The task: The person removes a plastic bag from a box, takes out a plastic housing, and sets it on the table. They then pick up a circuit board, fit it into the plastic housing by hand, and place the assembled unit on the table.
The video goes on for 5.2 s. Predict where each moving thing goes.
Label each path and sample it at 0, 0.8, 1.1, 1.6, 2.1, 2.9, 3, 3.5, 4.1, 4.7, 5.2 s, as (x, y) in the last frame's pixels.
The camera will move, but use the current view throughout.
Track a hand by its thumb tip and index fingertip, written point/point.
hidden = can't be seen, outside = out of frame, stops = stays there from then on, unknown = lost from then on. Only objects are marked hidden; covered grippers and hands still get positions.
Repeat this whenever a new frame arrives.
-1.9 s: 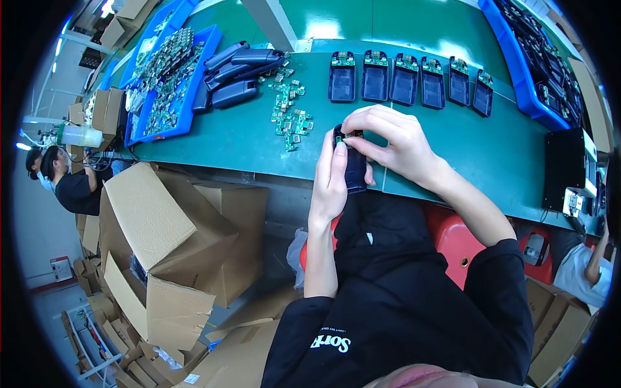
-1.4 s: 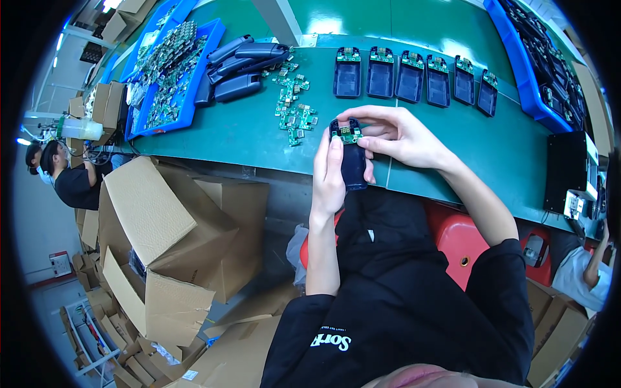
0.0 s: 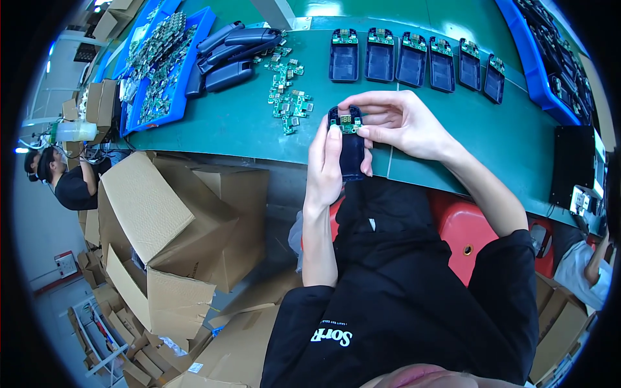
dark blue plastic housing: (349, 147) (356, 147) (352, 128) (343, 129) stops
small green circuit board: (345, 124) (355, 120) (355, 104) hidden hidden hidden hidden hidden (350, 106) stops
dark blue plastic housing: hidden hidden hidden hidden (231, 119) (323, 117) (325, 117) (348, 118) (395, 140) stops
small green circuit board: hidden hidden hidden hidden hidden (370, 110) (373, 109) (378, 128) (392, 116) stops
left hand: (334, 126)/(353, 112) (343, 120)/(360, 119) (257, 100)/(252, 95) (245, 87)/(230, 68) (239, 121)/(227, 105) (356, 114)/(341, 102) (358, 114)/(344, 102) (359, 117)/(354, 95) (378, 125)/(394, 107) (380, 128)/(398, 117) (381, 127)/(399, 122)
right hand: (362, 136)/(342, 111) (363, 130)/(347, 100) (365, 118)/(354, 88) (335, 106)/(317, 85) (313, 110)/(292, 99) (378, 118)/(368, 102) (381, 117)/(371, 101) (385, 132)/(378, 115) (401, 117)/(401, 105) (398, 119)/(400, 108) (399, 123)/(402, 112)

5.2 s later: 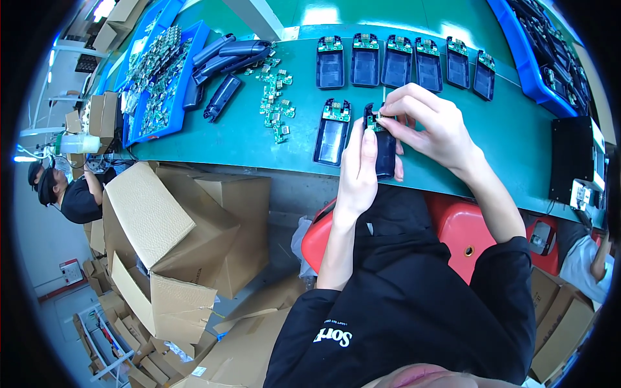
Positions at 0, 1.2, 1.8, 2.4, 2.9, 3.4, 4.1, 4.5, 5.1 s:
dark blue plastic housing: (383, 145) (381, 149) (377, 146) (375, 145) (374, 146) (378, 147) (376, 145) (378, 143) (391, 117)
small green circuit board: (376, 121) (377, 126) (373, 122) (373, 121) (373, 123) (375, 125) (373, 122) (375, 121) (397, 95)
left hand: (367, 130)/(387, 123) (369, 131)/(384, 128) (360, 125)/(382, 128) (355, 125)/(382, 128) (354, 124)/(383, 130) (357, 125)/(383, 127) (358, 123)/(383, 125) (356, 121)/(384, 129) (364, 147)/(370, 140)
right hand: (386, 124)/(387, 113) (383, 130)/(390, 120) (385, 120)/(375, 101) (386, 136)/(361, 103) (387, 136)/(365, 101) (390, 139)/(362, 107) (388, 132)/(362, 102) (390, 136)/(363, 102) (400, 112)/(388, 79)

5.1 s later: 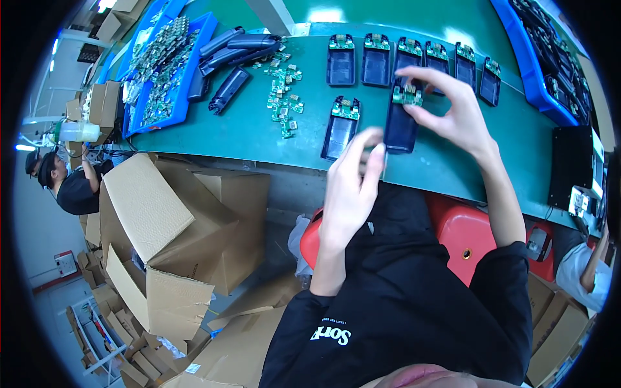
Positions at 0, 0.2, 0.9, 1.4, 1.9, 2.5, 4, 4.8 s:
dark blue plastic housing: (403, 116) (394, 125) (386, 136) stops
small green circuit board: (408, 95) (397, 102) hidden hidden hidden hidden hidden (388, 108)
dark blue plastic housing: (229, 90) (229, 90) (218, 98) (223, 169) (355, 159) (364, 160) (364, 162) (413, 133)
small green circuit board: hidden hidden hidden (293, 95) (356, 149) (363, 143) (362, 139) (417, 107)
left hand: (374, 145)/(379, 139) (309, 142)/(307, 148) (229, 104)/(208, 94) (221, 155)/(218, 144) (365, 155)/(351, 118) (367, 155)/(353, 124) (349, 144)/(357, 124) (259, 119)/(261, 116)
right hand: (410, 112)/(400, 79) (402, 114)/(393, 83) (306, 98)/(304, 84) (301, 97)/(293, 84) (372, 145)/(366, 132) (375, 141)/(372, 131) (375, 150)/(357, 111) (425, 120)/(416, 89)

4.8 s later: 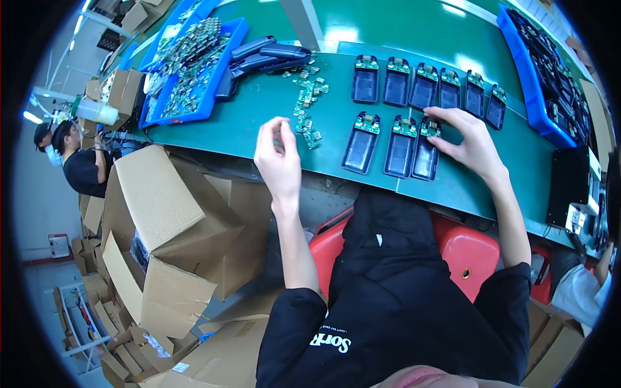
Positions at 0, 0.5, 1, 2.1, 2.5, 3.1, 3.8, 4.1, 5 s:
dark blue plastic housing: hidden hidden (233, 77) (237, 124) (253, 163) (370, 162) (382, 170) (382, 170) (372, 163)
small green circuit board: hidden hidden hidden (317, 107) (320, 97) (384, 138) (378, 146) (377, 148) (370, 143)
dark blue plastic housing: hidden hidden (262, 82) (254, 103) stops
left hand: (287, 124)/(289, 122) (250, 73)/(240, 54) (265, 96)/(251, 79) (206, 114)/(213, 107) (217, 161)/(229, 149) (360, 149)/(364, 126) (373, 153)/(384, 142) (369, 153)/(383, 142) (352, 143)/(377, 134)
right hand: (437, 140)/(431, 111) (370, 115)/(356, 95) (314, 117)/(301, 104) (312, 105)/(318, 94) (325, 105)/(321, 96) (394, 140)/(390, 124) (388, 148)/(384, 137) (390, 149)/(384, 131) (380, 161)/(365, 121)

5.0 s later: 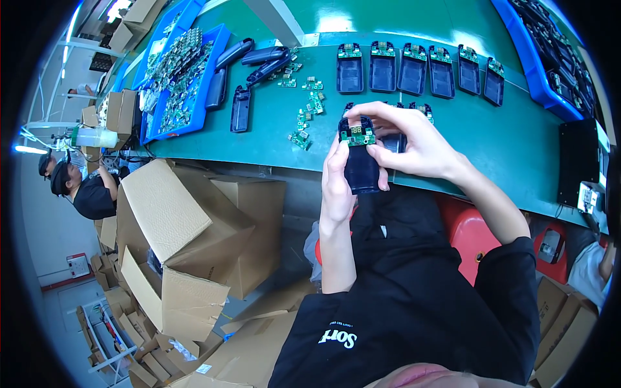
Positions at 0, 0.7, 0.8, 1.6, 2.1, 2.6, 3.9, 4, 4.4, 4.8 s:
dark blue plastic housing: (360, 158) (452, 138) (450, 140) (440, 152) stops
small green circuit board: (357, 136) (457, 116) (455, 119) hidden hidden hidden hidden hidden (451, 120) (451, 120)
dark blue plastic housing: (241, 109) (241, 109) (241, 109) (223, 119) (277, 165) (310, 160) (364, 169) (364, 169) (364, 171) (352, 166)
small green circuit board: hidden hidden hidden hidden (289, 93) (337, 145) (357, 148) (357, 148) (360, 143) (351, 140)
left hand: (339, 139)/(366, 126) (285, 160)/(302, 174) (278, 156)/(293, 172) (236, 111)/(234, 108) (259, 155)/(272, 131) (339, 150)/(323, 128) (361, 156)/(368, 124) (361, 155)/(368, 125) (354, 152)/(370, 134) (336, 148)/(359, 132)
right hand: (369, 153)/(350, 114) (461, 127)/(457, 100) (459, 130)/(455, 103) (313, 81)/(311, 67) (305, 97)/(303, 84) (352, 149)/(346, 135) (371, 144)/(367, 133) (371, 143)/(368, 132) (372, 148)/(362, 128) (370, 150)/(344, 114)

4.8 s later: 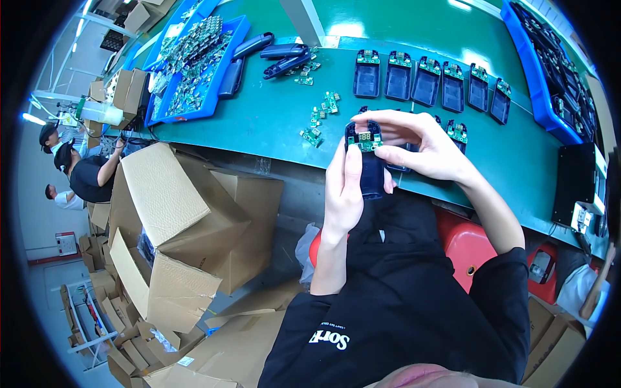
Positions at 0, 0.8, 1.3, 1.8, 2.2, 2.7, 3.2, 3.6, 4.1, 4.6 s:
dark blue plastic housing: (369, 162) (369, 161) (484, 147) (474, 153) stops
small green circuit board: (365, 141) (365, 139) (488, 128) (478, 134) stops
dark blue plastic housing: (287, 66) (287, 66) (287, 66) (287, 66) (287, 66) (258, 89) (247, 122) (325, 131) (264, 108) (268, 109)
small green circuit board: hidden hidden hidden hidden hidden hidden (327, 101) (360, 108) (301, 96) (302, 100)
left hand: (349, 147)/(371, 134) (346, 142)/(376, 138) (285, 150)/(308, 163) (274, 133)/(301, 148) (276, 67)/(268, 88) (251, 87)/(258, 92) (247, 115)/(256, 107) (339, 128)/(339, 117) (289, 96)/(282, 92) (291, 97)/(282, 96)
right hand: (380, 152)/(359, 116) (376, 149)/(361, 115) (488, 143)/(486, 113) (482, 144)/(479, 120) (398, 110)/(395, 90) (324, 107)/(328, 92) (336, 102)/(329, 90) (370, 112)/(364, 98) (306, 94)/(302, 85) (308, 101)/(302, 89)

